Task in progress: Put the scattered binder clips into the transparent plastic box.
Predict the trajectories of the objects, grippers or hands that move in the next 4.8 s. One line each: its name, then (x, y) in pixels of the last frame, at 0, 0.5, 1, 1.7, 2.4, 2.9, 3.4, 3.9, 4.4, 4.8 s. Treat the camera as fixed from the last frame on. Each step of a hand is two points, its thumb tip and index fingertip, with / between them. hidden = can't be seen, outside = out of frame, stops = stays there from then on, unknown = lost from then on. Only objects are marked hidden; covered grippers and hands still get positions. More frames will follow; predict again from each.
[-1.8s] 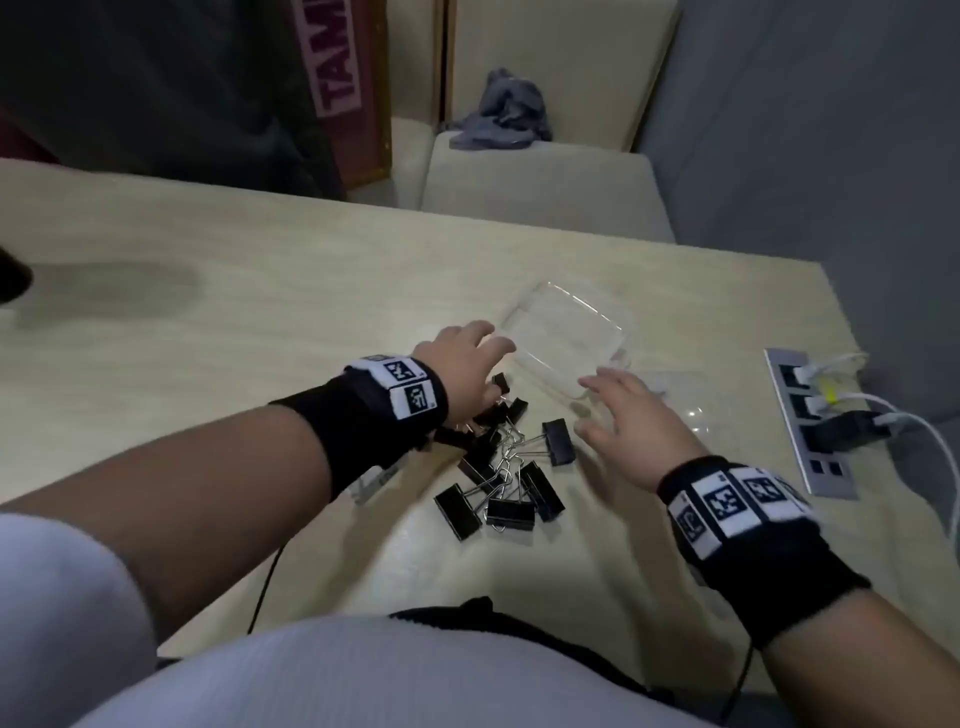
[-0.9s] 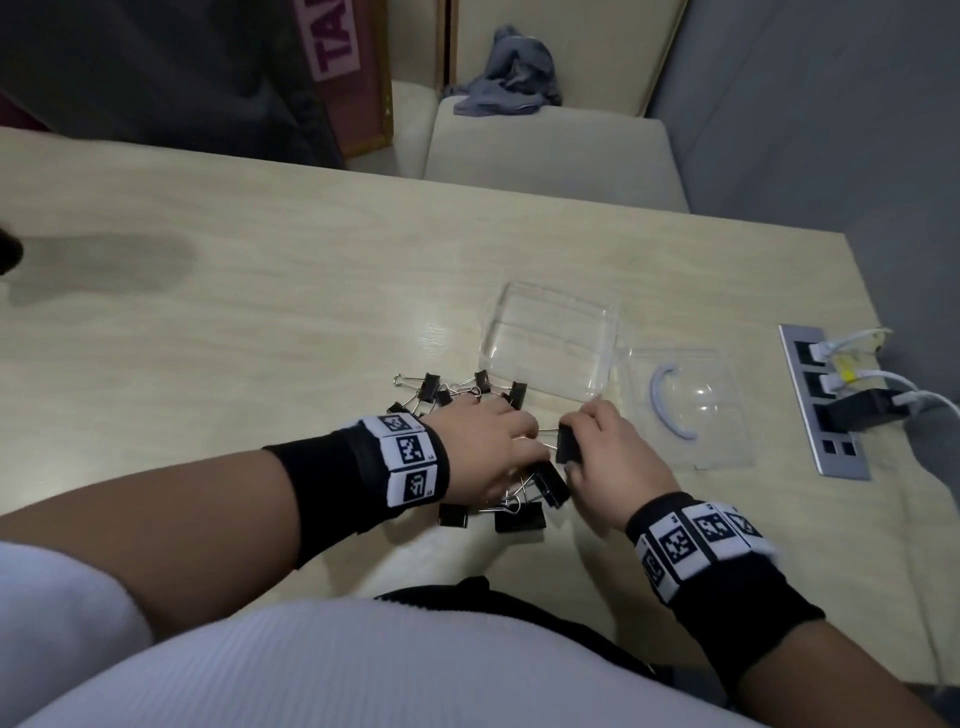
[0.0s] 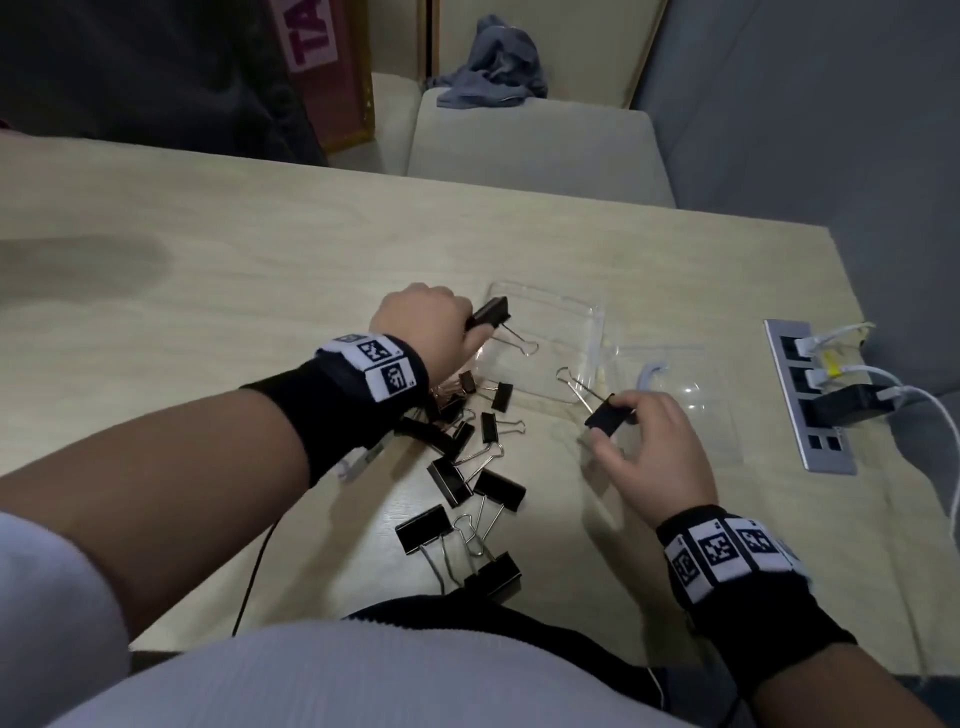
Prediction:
large black binder clip: (606, 416) (564, 369) (571, 377) stops
large black binder clip: (490, 314) (487, 339) (482, 349) stops
large black binder clip: (499, 489) (499, 489) (489, 502) (546, 497) (562, 347) (552, 368) stops
large black binder clip: (425, 528) (425, 528) (425, 528) (440, 536) (466, 537) (467, 454) (512, 345) (510, 361) stops
large black binder clip: (494, 575) (494, 575) (494, 575) (494, 575) (494, 575) (494, 575) (494, 575) (472, 573) (523, 499) (573, 431)
large black binder clip: (450, 480) (450, 480) (450, 480) (450, 480) (450, 480) (450, 480) (450, 480) (450, 480) (450, 480) (472, 479)
left hand: (491, 324)/(455, 329) (488, 351)/(485, 323) (472, 416)/(476, 392) (433, 545)/(447, 498) (428, 550)/(488, 521) (470, 488)/(492, 439) (501, 348)/(497, 329) (441, 399)/(449, 392) (417, 450)/(435, 406) (484, 494)/(491, 480)
right hand: (593, 434)/(608, 405) (555, 390)/(568, 358) (514, 511)/(489, 483) (534, 502)/(550, 472) (555, 366)/(560, 324) (565, 403)/(568, 370) (558, 438)/(561, 403) (477, 569)/(469, 532) (516, 510)/(507, 471) (562, 435)/(552, 406)

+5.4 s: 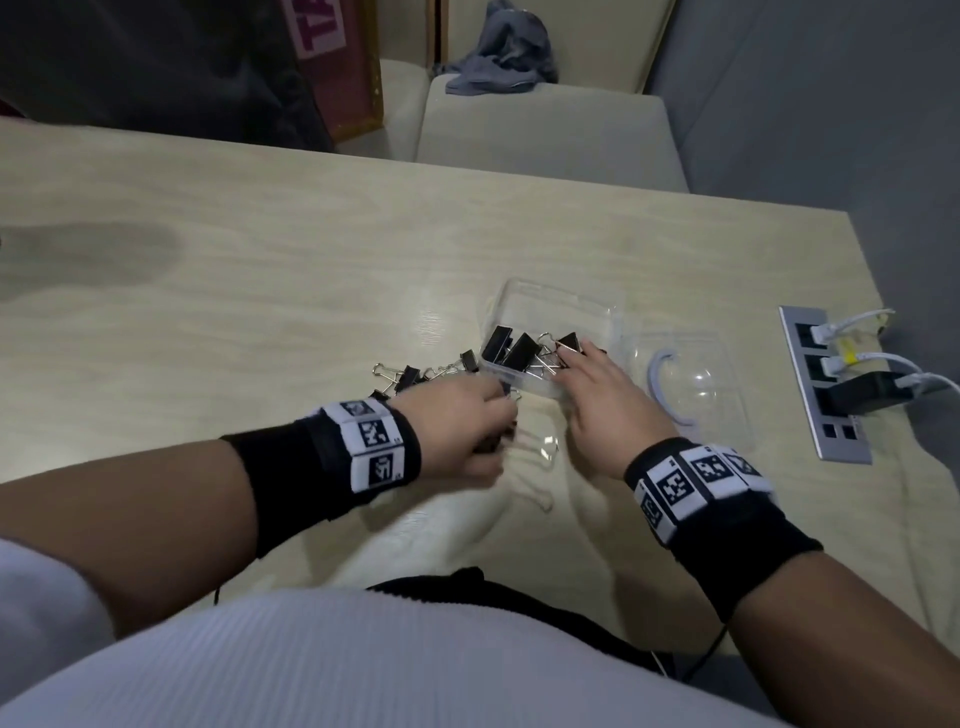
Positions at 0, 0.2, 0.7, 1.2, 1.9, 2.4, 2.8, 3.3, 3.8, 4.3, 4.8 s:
transparent plastic box: (552, 339) (548, 367) (537, 383) stops
large black binder clip: (492, 440) (493, 370) (508, 404) (493, 406) stops
small black binder clip: hidden hidden hidden hidden (445, 440) (513, 317) (502, 333) stops
small black binder clip: (490, 420) (490, 420) (490, 420) (484, 484) (512, 485) (522, 480) (515, 467) (552, 489) (532, 484) (541, 329) (552, 335)
small black binder clip: (503, 384) (503, 384) (503, 384) (482, 451) hidden hidden hidden (548, 338) (538, 333) stops
small black binder clip: hidden hidden hidden hidden hidden hidden (408, 409) (404, 377) (504, 317) (516, 314) (516, 314)
small black binder clip: hidden hidden hidden (448, 456) (448, 456) (448, 456) (448, 456) (448, 456) (448, 456) (448, 456) (494, 465)
left hand: (496, 467)/(490, 430) (501, 392)/(500, 355) (497, 414)/(493, 387) (426, 449)/(445, 406) (459, 440)/(451, 425) (496, 335)/(507, 299) (406, 429)/(417, 383) (418, 384)/(410, 377) (510, 325)/(511, 294) (403, 434)/(394, 382) (418, 405)/(407, 390)
right hand: (582, 397)/(551, 366) (581, 428)/(552, 406) (577, 426)/(559, 401) (511, 488)/(474, 454) (521, 492)/(517, 467) (532, 492)/(527, 463) (519, 470)/(520, 463) (542, 395)/(547, 389) (533, 494)/(530, 480) (504, 394)/(506, 361) (506, 476)/(490, 459)

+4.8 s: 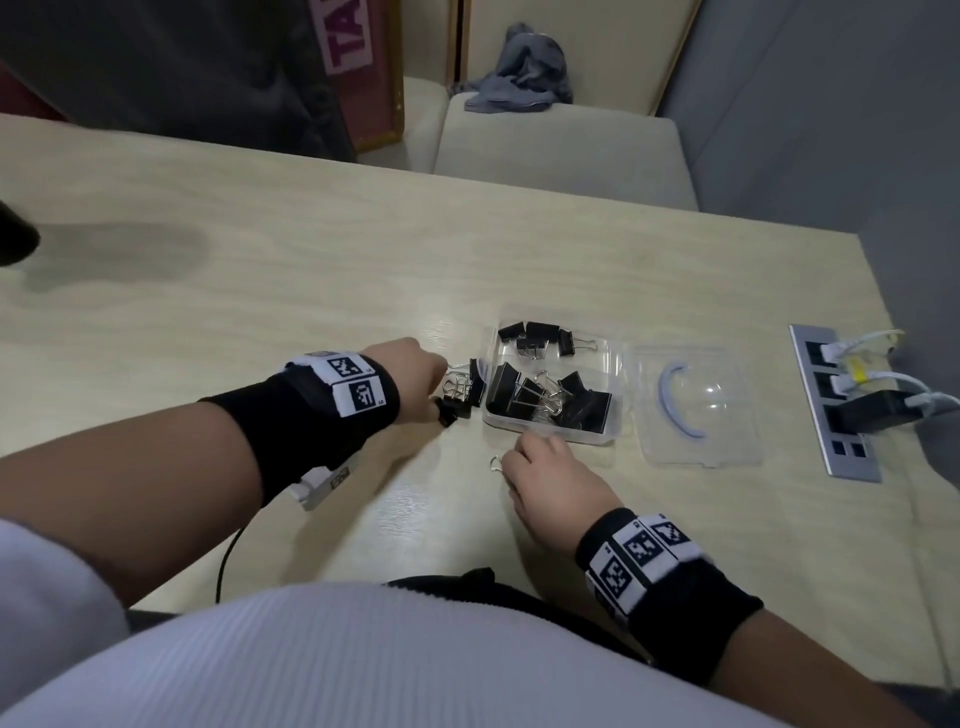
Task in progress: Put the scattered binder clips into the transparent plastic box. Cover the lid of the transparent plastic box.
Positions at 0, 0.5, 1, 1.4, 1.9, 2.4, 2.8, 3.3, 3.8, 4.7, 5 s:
transparent plastic box: (554, 381) (554, 381) (557, 366) (556, 358) (556, 358) (556, 358) (556, 358) (556, 358) (555, 360) (553, 370) (551, 369)
transparent lid with blue handle: (696, 405) (696, 405) (696, 405) (696, 405) (696, 405) (696, 405) (696, 405) (696, 405) (696, 405) (693, 393) (595, 356)
small black binder clip: (507, 468) (575, 340) (600, 333) (600, 333) (600, 333) (600, 333) (600, 333) (600, 333) (600, 333) (600, 333) hidden
small black binder clip: (446, 411) (446, 411) (451, 416) (434, 401) (481, 335) (519, 314) (519, 314) (519, 314) hidden hidden hidden
small black binder clip: (461, 408) (461, 408) (461, 408) (448, 424) (500, 469) (532, 460) (519, 472) (581, 339) hidden hidden hidden
small black binder clip: (475, 393) (475, 393) (475, 393) (475, 391) (526, 355) (569, 324) (571, 329) hidden hidden hidden hidden
small black binder clip: (474, 369) (474, 369) (474, 369) (474, 369) (474, 369) (474, 369) (475, 381) (457, 393) hidden hidden hidden
left hand: (435, 406)/(424, 392) (506, 323)/(525, 289) (449, 436)/(447, 402) (417, 421)/(426, 403) (482, 350)/(482, 324) (476, 325)/(483, 304) (461, 394)/(473, 377) (450, 399)/(445, 387) (533, 320)/(539, 288) (518, 448)/(542, 366) (535, 339)/(533, 314)
right hand: (518, 480)/(503, 463) (571, 355)/(580, 332) (509, 440)/(505, 417) (472, 459)/(456, 412) (513, 475)/(506, 456) (549, 375)/(548, 359) (534, 488)/(516, 465) (563, 351)/(576, 325) (575, 395)/(597, 369) (640, 412)/(681, 396) (549, 399)/(575, 373)

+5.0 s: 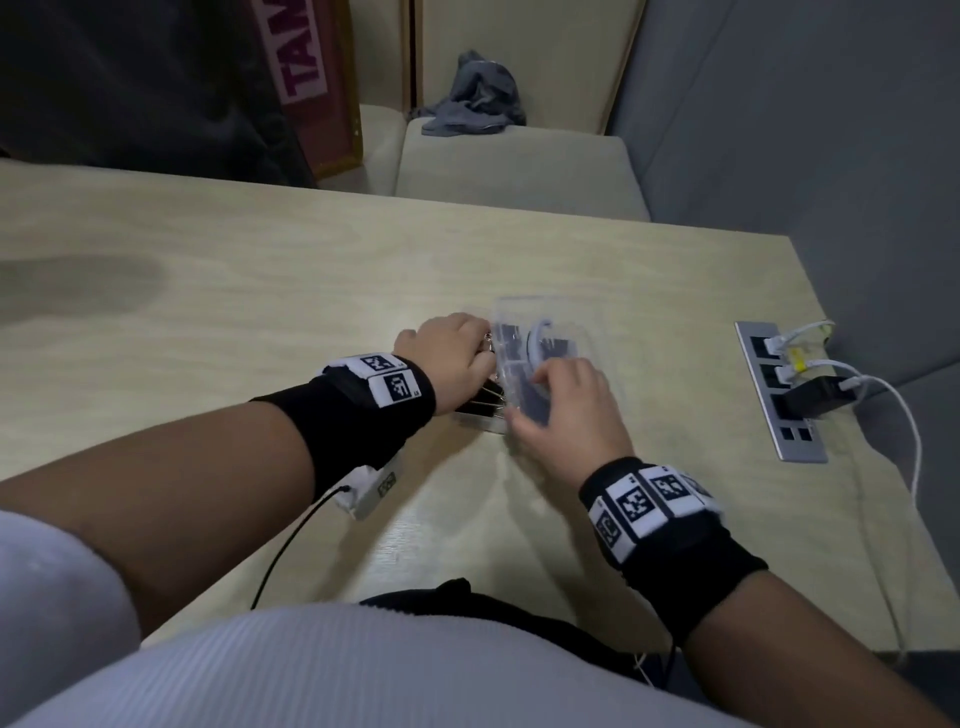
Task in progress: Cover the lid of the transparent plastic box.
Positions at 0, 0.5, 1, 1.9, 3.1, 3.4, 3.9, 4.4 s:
transparent lid with blue handle: (552, 360) (518, 374) (523, 397) (519, 359) (514, 376) stops
left hand: (495, 348)/(492, 325) (467, 363)/(456, 328) (506, 336)/(493, 295) (469, 345)/(474, 324) (456, 357)/(455, 329) (460, 362)/(440, 320) (445, 351)/(435, 362) (458, 354)/(435, 355)
right hand: (511, 405)/(535, 378) (580, 396)/(599, 377) (623, 359)/(603, 344) (586, 386)/(583, 377) (574, 396)/(580, 401) (569, 384)/(600, 374) (577, 385)/(588, 376) (574, 383)/(589, 376)

